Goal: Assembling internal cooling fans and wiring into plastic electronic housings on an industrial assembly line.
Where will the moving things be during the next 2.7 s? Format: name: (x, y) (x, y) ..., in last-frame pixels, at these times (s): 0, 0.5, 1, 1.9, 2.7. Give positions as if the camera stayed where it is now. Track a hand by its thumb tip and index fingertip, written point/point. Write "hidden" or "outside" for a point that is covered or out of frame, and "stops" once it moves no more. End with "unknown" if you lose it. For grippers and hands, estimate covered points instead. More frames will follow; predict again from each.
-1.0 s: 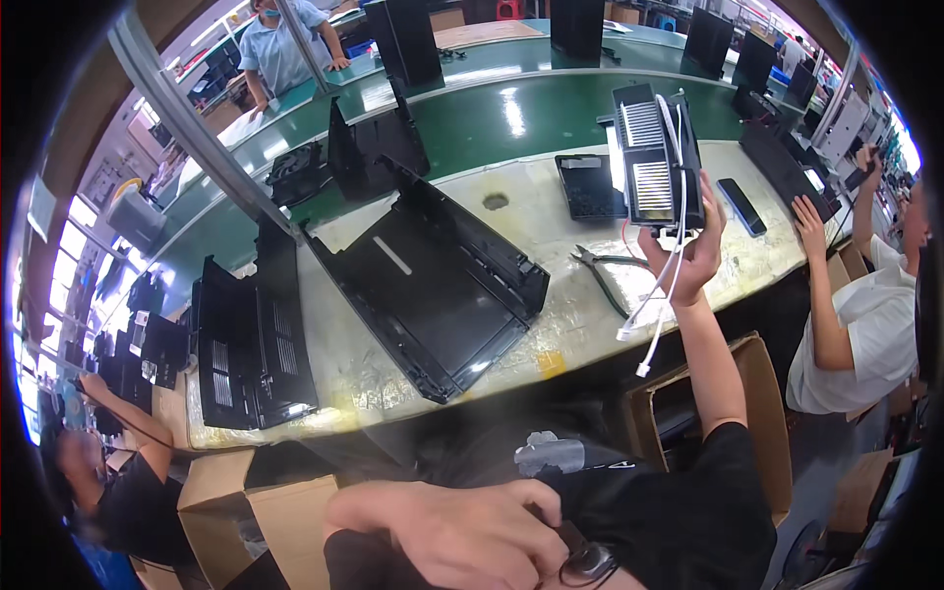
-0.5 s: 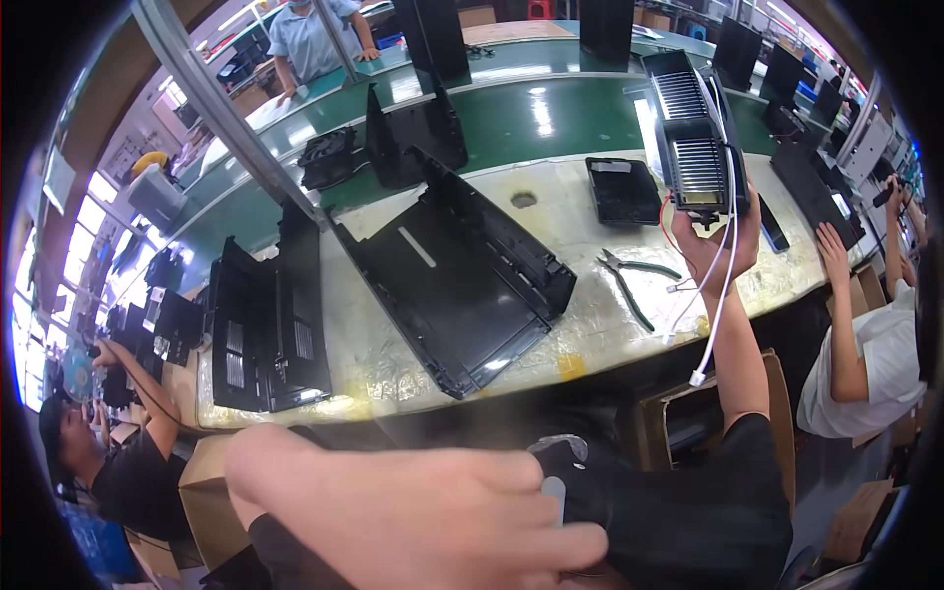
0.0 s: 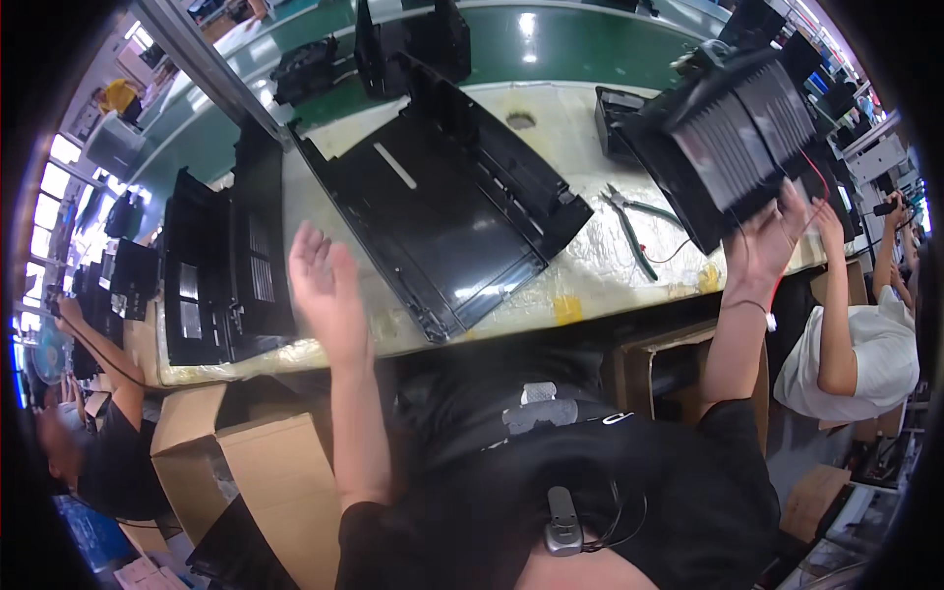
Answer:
black cooling module with metal fins and wires: (729, 145) (681, 288) (621, 333) (551, 270) (523, 248)
black U-shaped plastic housing: (438, 209) (461, 207) (433, 201) (419, 188) (415, 187)
left hand: (334, 240)/(308, 224) (390, 218)/(370, 205) (396, 229)/(361, 222) (401, 274)/(387, 237) (398, 263)/(385, 231)
right hand: (787, 192)/(772, 164) (703, 355)/(649, 300) (698, 306)/(638, 264) (608, 283)/(571, 261) (597, 255)/(555, 237)

